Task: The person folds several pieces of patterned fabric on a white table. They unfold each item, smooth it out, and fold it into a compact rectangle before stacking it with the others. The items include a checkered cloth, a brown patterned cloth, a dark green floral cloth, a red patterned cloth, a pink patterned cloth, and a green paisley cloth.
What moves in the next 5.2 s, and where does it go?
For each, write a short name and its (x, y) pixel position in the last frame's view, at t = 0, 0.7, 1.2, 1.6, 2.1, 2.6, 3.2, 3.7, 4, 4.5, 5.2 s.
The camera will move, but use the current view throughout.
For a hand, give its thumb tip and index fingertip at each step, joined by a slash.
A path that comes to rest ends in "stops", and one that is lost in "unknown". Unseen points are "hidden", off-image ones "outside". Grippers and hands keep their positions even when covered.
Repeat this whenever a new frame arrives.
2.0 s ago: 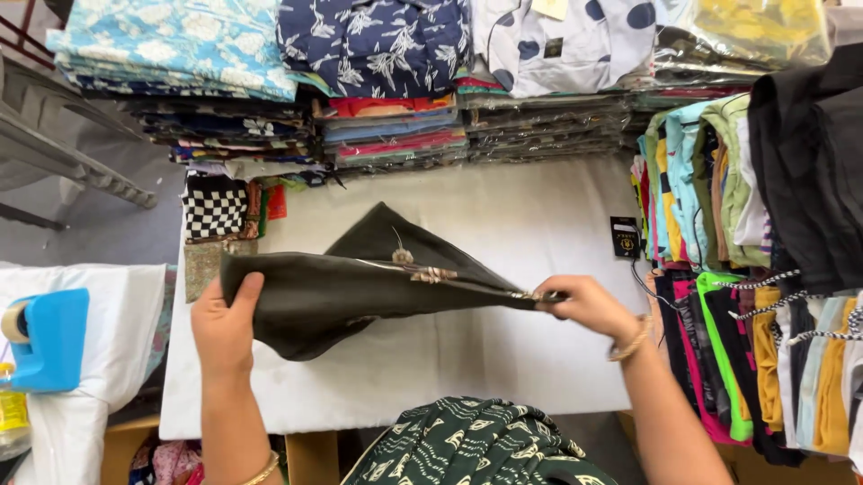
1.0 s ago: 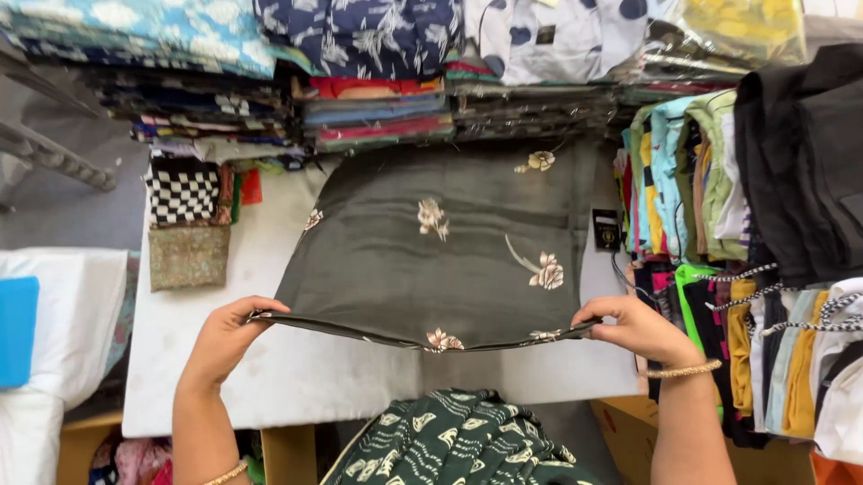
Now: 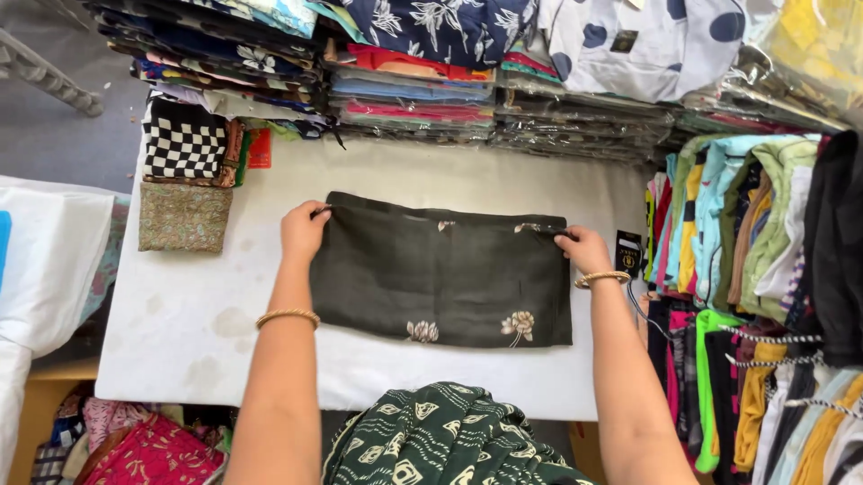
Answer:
dark green floral cloth: (440, 273) (446, 260) (444, 264) (442, 261) (447, 237) (456, 248) (456, 263) (447, 263) (451, 261) (432, 259) (388, 264)
left hand: (327, 212)/(324, 206) (337, 274)/(312, 249) (324, 304)/(316, 303) (328, 241)/(315, 233) (328, 209)/(328, 206) (340, 258)/(337, 251) (337, 264)/(327, 264) (409, 272)/(402, 239) (367, 255)/(353, 226) (308, 250)/(306, 231) (329, 288)/(327, 261)
right hand: (557, 238)/(560, 237) (541, 294)/(555, 270) (544, 339)/(541, 321) (552, 264)/(583, 259) (572, 237)/(573, 227) (572, 286)/(577, 270) (570, 281)/(581, 284) (484, 276)/(495, 244) (558, 265)/(586, 245) (518, 248)/(531, 244) (342, 273)/(349, 261)

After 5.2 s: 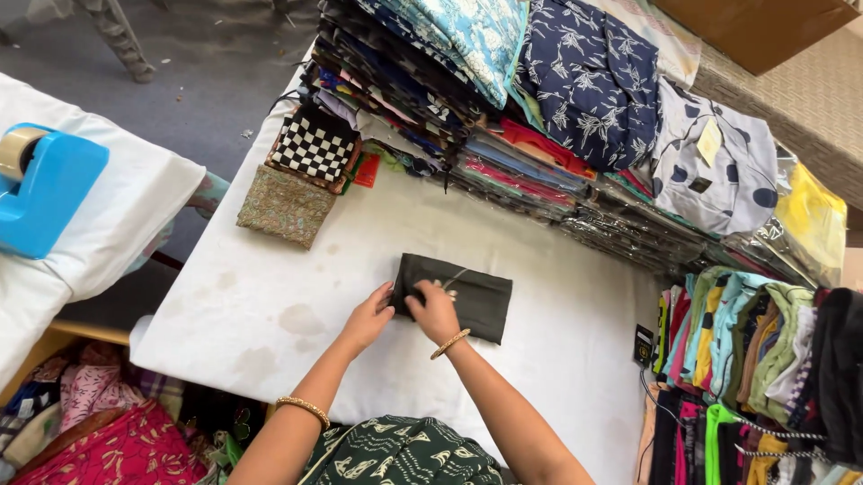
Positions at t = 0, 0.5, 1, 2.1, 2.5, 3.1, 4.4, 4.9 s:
dark green floral cloth: (456, 296) (451, 297) (472, 302) (425, 281) (341, 240) (295, 206) (301, 199) (301, 199)
left hand: (392, 307)/(390, 281) (418, 314)/(420, 278) (455, 322)/(464, 297) (425, 295)/(414, 283) (322, 241)/(325, 232) (278, 213)/(283, 211) (242, 255)/(205, 237) unknown
right hand: (414, 295)/(420, 285) (494, 309)/(505, 309) (505, 305)/(514, 306) (428, 298)/(432, 291) (417, 351)/(425, 310) stops

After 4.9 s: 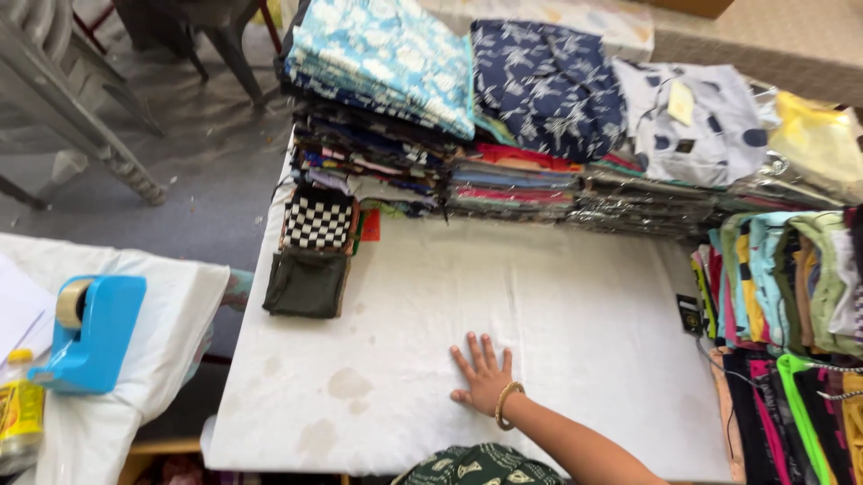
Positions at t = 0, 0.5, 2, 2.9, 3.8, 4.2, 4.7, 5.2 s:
red patterned cloth: hidden hidden (691, 302) (576, 281) (648, 256) (601, 298) (569, 275) (551, 278)
right hand: (450, 396)/(454, 348) (458, 388)/(453, 344) (610, 322)/(608, 310) (609, 363)/(627, 350) (689, 343)/(674, 335) (670, 392)/(654, 384) (613, 264)/(613, 260) (588, 326)/(593, 324)

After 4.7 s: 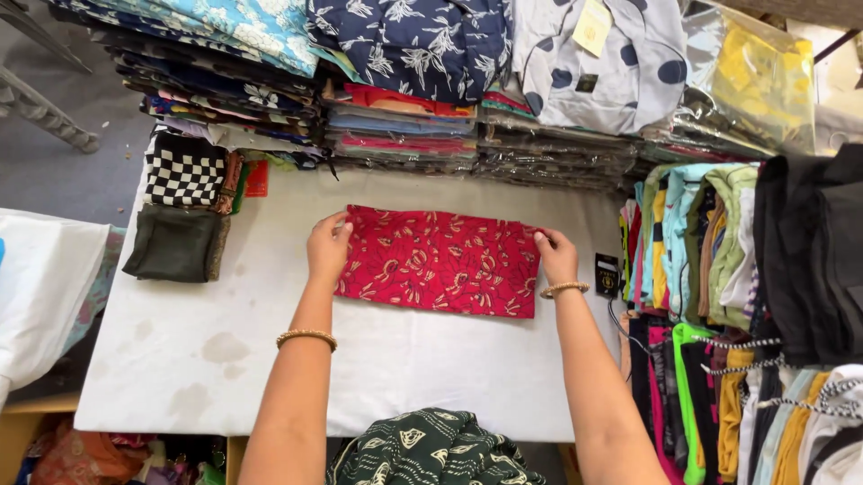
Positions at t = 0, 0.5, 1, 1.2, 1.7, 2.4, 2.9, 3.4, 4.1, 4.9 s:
red patterned cloth: (438, 261) (442, 259) (453, 236) (438, 270) (437, 293) (392, 291) (389, 291) (399, 305) (395, 296) (429, 296)
left hand: (350, 228)/(345, 220) (360, 270)/(351, 270) (349, 252)/(346, 248) (343, 294)/(339, 293) (335, 321)/(332, 297) (335, 311)/(347, 310) (345, 319)/(335, 309) (339, 315)/(352, 320) (394, 315)/(385, 283) (431, 320)/(430, 289)
right hand: (535, 236)/(539, 231) (508, 299)/(516, 296) (553, 279)/(563, 275) (534, 311)/(541, 309) (537, 333)/(549, 323) (359, 331)/(364, 317) (440, 351)/(425, 333) (448, 320)/(448, 316) (403, 320)/(405, 285) (460, 285)/(464, 286)

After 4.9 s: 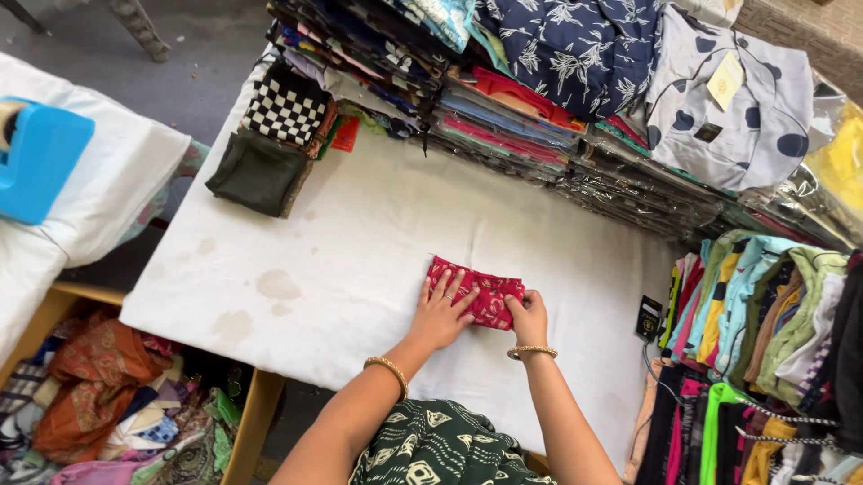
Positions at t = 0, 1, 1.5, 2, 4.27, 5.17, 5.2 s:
red patterned cloth: (475, 294) (451, 286) (441, 275) (258, 242) (241, 238) stops
pink paisley cloth: hidden hidden hidden hidden (127, 356) (480, 297) (482, 297)
left hand: (472, 317)/(477, 288) (426, 301)/(448, 277) (432, 300)/(433, 279) (256, 258)/(253, 251) (151, 375)/(142, 365) (394, 332)/(383, 292) (394, 328)/(385, 295)
right hand: (507, 292)/(509, 294) (455, 301)/(461, 277) (447, 289)/(449, 287) (415, 332)/(426, 291) (394, 344)/(408, 297) (587, 358)/(591, 351) (582, 357)/(584, 350)

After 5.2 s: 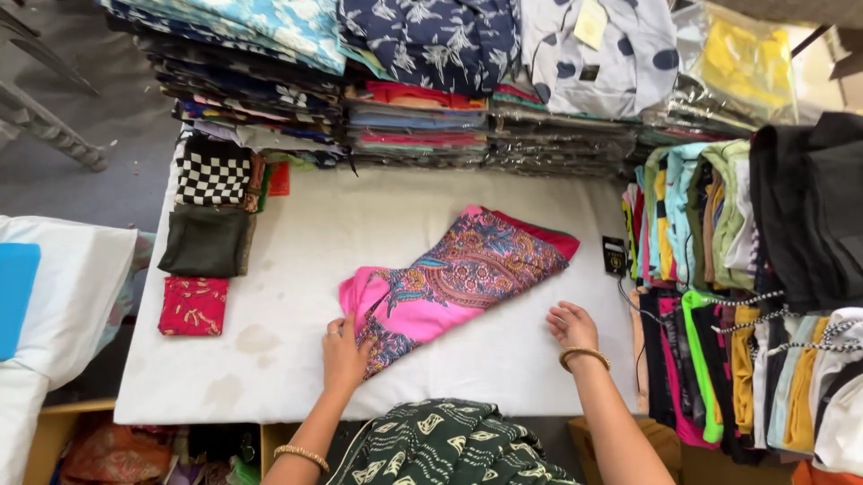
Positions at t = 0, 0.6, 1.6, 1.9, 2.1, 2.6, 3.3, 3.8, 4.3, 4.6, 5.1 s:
pink paisley cloth: (449, 284) (470, 281) (412, 306) (413, 320) (395, 331) (402, 321) (484, 182) (458, 278) (449, 292) (445, 296) (447, 300)
plain red cloth with green trim: (542, 236) (542, 236) (542, 236) (520, 250) (458, 268) (57, 468) (93, 445) (131, 422) stops
left hand: (375, 341)/(357, 313) (420, 338)/(435, 329) (465, 339)/(468, 328) (450, 377)/(450, 342) (443, 335)/(424, 288) (136, 424)/(79, 449) (346, 197)/(349, 181) (360, 331)/(366, 313) (317, 332)/(322, 321) (313, 339)/(316, 323) (336, 312)/(331, 302)
right hand: (565, 308)/(566, 302) (467, 255)/(469, 226) (513, 321)/(508, 317) (505, 282)/(509, 255) (453, 293)/(446, 279) (482, 295)/(475, 279) (625, 167)/(629, 166) (575, 327)/(564, 323) (491, 267)/(492, 260) (524, 316)/(522, 308) (460, 311)/(461, 294)

